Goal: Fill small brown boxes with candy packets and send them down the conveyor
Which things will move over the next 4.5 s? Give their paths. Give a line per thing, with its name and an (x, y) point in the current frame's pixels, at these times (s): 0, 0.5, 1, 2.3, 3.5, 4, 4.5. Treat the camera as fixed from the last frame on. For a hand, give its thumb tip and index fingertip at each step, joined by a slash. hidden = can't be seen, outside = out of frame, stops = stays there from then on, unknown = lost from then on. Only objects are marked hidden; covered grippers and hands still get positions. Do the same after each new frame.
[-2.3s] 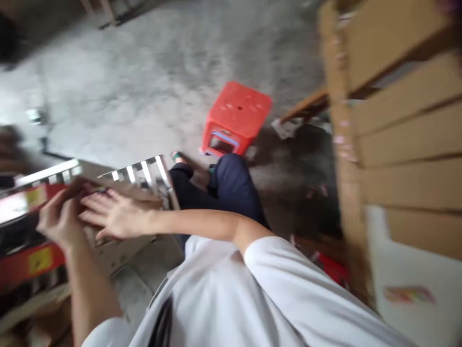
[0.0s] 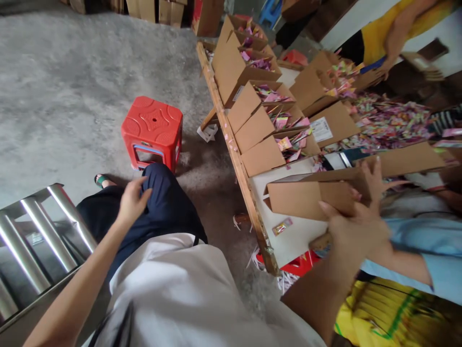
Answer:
small brown candy box: (318, 196) (189, 182) outside (9, 266) outside hidden hidden
small brown candy box: (278, 152) (278, 152) (278, 152) (278, 152) (278, 152) (278, 152) (288, 162)
right hand: (323, 204)/(341, 197) (220, 225)/(217, 232) (32, 258)/(39, 262) outside (76, 207)/(78, 182) (199, 180)/(194, 175) (285, 163)/(294, 175)

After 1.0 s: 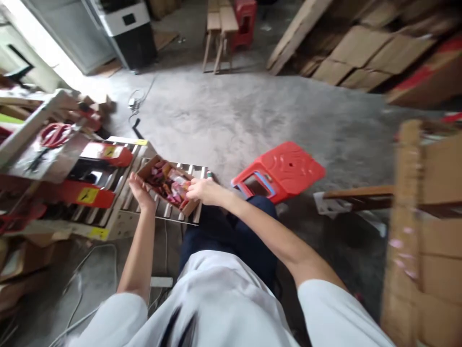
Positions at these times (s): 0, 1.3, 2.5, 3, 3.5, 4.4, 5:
small brown candy box: (168, 185) (183, 192) (164, 185) hidden hidden hidden hidden
small brown candy box: outside outside outside outside outside (171, 182) (173, 190)
left hand: (135, 169)/(140, 164) (176, 179)/(175, 180) (187, 197)/(175, 179) unknown
right hand: (195, 197)/(193, 202) (176, 197)/(168, 193) (224, 188)/(230, 173) (337, 255)/(334, 245) outside (190, 201)/(191, 204) (158, 195)/(155, 185)

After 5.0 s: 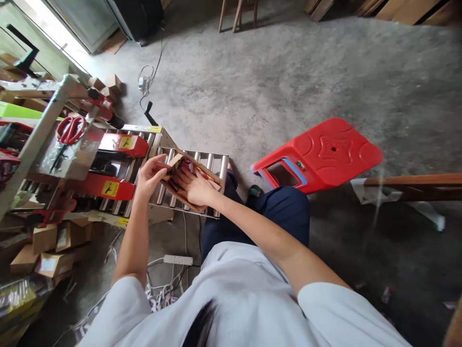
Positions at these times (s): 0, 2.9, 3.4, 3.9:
small brown candy box: hidden (199, 175) (184, 180) (187, 188)
right hand: (177, 188)/(172, 177) (220, 206)/(224, 209) (180, 200)/(176, 181) (191, 189)/(176, 183)

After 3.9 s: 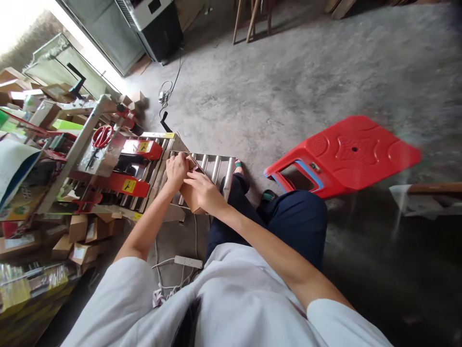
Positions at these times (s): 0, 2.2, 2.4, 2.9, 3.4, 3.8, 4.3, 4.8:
small brown candy box: hidden hidden hidden hidden (174, 201) (165, 197) (186, 195) (190, 199)
left hand: (186, 158)/(185, 157) (257, 175)/(256, 150) (272, 182)/(273, 161) (377, 201)/(373, 214) unknown

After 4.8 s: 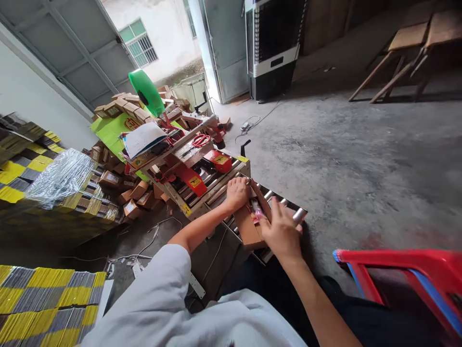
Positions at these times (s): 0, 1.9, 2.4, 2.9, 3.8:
small brown candy box: hidden hidden hidden (290, 210) (257, 210)

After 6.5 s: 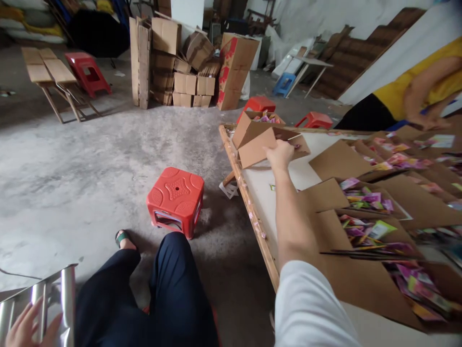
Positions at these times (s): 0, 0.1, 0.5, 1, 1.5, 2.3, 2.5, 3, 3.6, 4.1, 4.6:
small brown candy box: (271, 148) (274, 150) (169, 224) outside outside outside outside outside outside outside outside
right hand: (263, 148)/(270, 146) (268, 153)/(274, 154) (174, 285)/(191, 299) outside outside outside outside outside outside outside outside

